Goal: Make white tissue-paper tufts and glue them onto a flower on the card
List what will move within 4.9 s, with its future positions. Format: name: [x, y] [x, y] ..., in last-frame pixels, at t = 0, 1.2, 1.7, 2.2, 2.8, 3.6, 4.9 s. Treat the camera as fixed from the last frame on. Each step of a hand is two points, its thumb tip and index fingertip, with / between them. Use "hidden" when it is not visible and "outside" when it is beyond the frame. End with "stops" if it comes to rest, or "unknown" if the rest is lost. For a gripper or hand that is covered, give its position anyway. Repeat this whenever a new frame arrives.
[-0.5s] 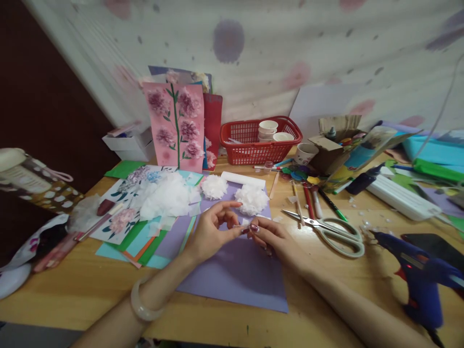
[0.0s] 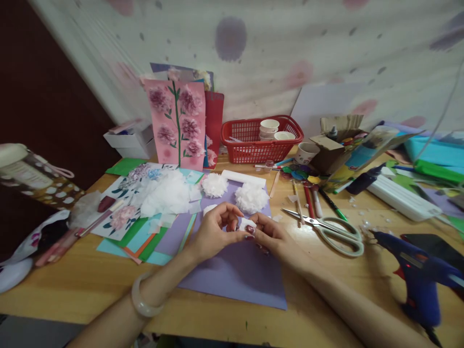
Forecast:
left hand: [250, 233]/[240, 219] [241, 225]/[241, 199] [242, 224]/[241, 201] [238, 224]/[237, 199] [239, 223]/[236, 200] [238, 223]/[233, 200] [242, 222]/[234, 195]

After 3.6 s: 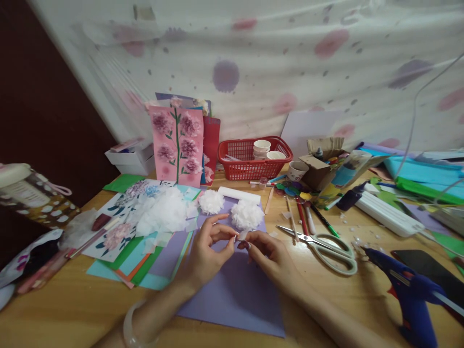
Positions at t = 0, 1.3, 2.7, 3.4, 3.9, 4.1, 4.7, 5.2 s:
left hand: [233, 241]/[228, 218] [237, 240]/[229, 213] [234, 241]/[240, 240] [238, 241]/[241, 240] [238, 240]/[234, 223] [238, 240]/[233, 223] [235, 235]/[228, 220] [231, 231]/[222, 219]
right hand: [245, 244]/[241, 245] [246, 241]/[241, 246] [244, 244]/[243, 247] [246, 243]/[245, 249] [246, 239]/[244, 246] [246, 239]/[245, 245] [247, 240]/[246, 246] [254, 238]/[256, 243]

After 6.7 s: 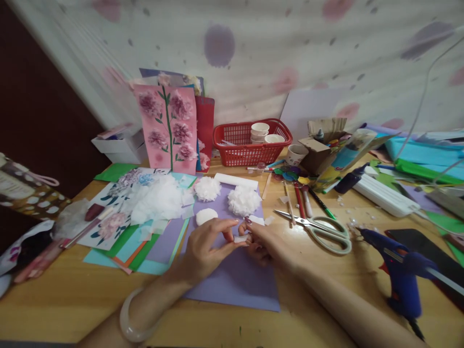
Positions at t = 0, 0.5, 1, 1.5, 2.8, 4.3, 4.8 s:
small white tissue square: [243, 239] [245, 241] [245, 237] [239, 230] [246, 222] [243, 229] [246, 221]
left hand: [241, 242]/[239, 225] [246, 250]/[239, 228] [245, 232]/[237, 238] [239, 227]/[228, 234] [244, 235]/[242, 233] [237, 234]/[242, 234] [235, 234]/[237, 235]
right hand: [242, 220]/[245, 237] [249, 239]/[259, 242] [247, 230]/[258, 245] [247, 242]/[252, 242] [246, 229]/[244, 233] [248, 231]/[240, 229] [253, 219]/[249, 220]

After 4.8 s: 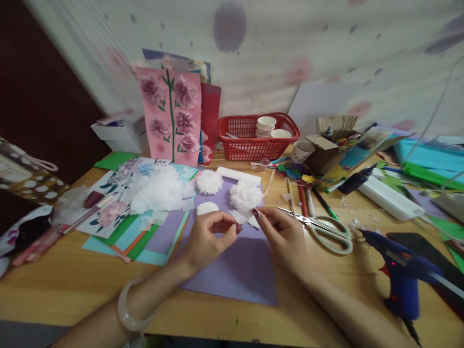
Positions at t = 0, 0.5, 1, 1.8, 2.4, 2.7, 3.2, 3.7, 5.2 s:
small white tissue square: [248, 217] [248, 210] [259, 208] [252, 239] [244, 222] [242, 223] [241, 220] [243, 226] [248, 225]
left hand: [237, 228]/[238, 230] [238, 226]/[239, 227] [179, 181]/[169, 167] [243, 224]/[241, 227] [240, 224]/[234, 229] [243, 228]/[231, 231] [242, 228]/[231, 229] [243, 235]/[232, 235] [250, 243]/[248, 226]
right hand: [256, 214]/[251, 216] [256, 205]/[253, 215] [265, 202]/[257, 210] [263, 200]/[240, 208] [253, 219]/[242, 212] [247, 225]/[245, 225] [252, 218]/[254, 225] [253, 224]/[266, 245] [248, 229]/[248, 240]

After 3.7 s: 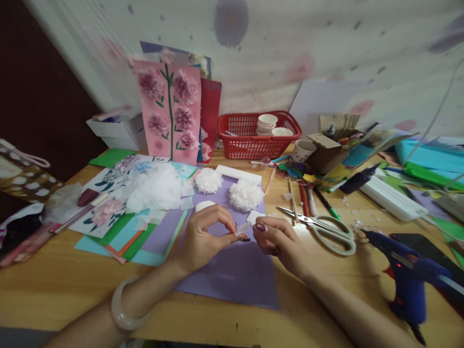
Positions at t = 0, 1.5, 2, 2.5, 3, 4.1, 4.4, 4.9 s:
small white tissue square: [244, 226] [249, 226] [237, 216] [235, 211] hidden hidden hidden hidden
small stack of white tissue squares: [255, 217] [255, 217] [255, 217] [255, 217] [257, 221] [232, 209] [232, 212] [235, 217]
thin white tissue scrap: hidden hidden hidden hidden hidden [245, 232] [267, 208] [271, 201]
left hand: [244, 236]/[233, 235] [251, 244]/[249, 226] [231, 208]/[234, 214] [232, 209]/[231, 209] [162, 180]/[156, 169] [229, 205]/[225, 204] [230, 206]/[226, 206] [235, 210]/[229, 211]
right hand: [255, 224]/[269, 246] [249, 229]/[249, 241] [244, 225]/[247, 241] [248, 224]/[250, 232] [261, 222]/[267, 223] [251, 222]/[252, 219] [269, 209]/[271, 217] [310, 179]/[310, 176]

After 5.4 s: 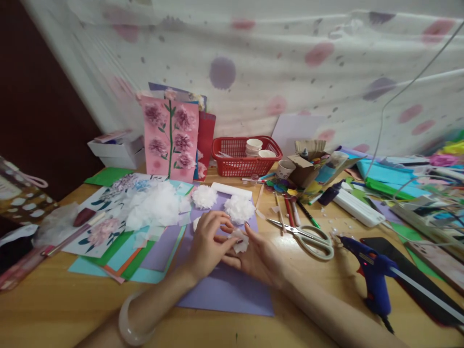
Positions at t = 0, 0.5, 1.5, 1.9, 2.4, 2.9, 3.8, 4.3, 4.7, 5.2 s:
small stack of white tissue squares: [241, 242] [239, 239] [227, 232] [226, 236] [227, 237] [220, 225] [223, 230] [228, 230] [229, 231] [231, 234]
left hand: [235, 235]/[233, 233] [238, 237]/[236, 237] [221, 235]/[219, 239] [220, 240]/[216, 230] [220, 233]/[219, 229] [221, 227]/[207, 227] [226, 232]/[214, 226] [220, 234]/[227, 235] [218, 235]/[222, 234] [222, 238]/[216, 236]
right hand: [243, 222]/[229, 231] [245, 219]/[229, 229] [232, 219]/[219, 226] [234, 222]/[218, 235] [237, 220]/[217, 232] [234, 239]/[227, 229] [228, 236]/[225, 246] [231, 235]/[228, 243] [233, 232]/[233, 244] [230, 236]/[231, 248]

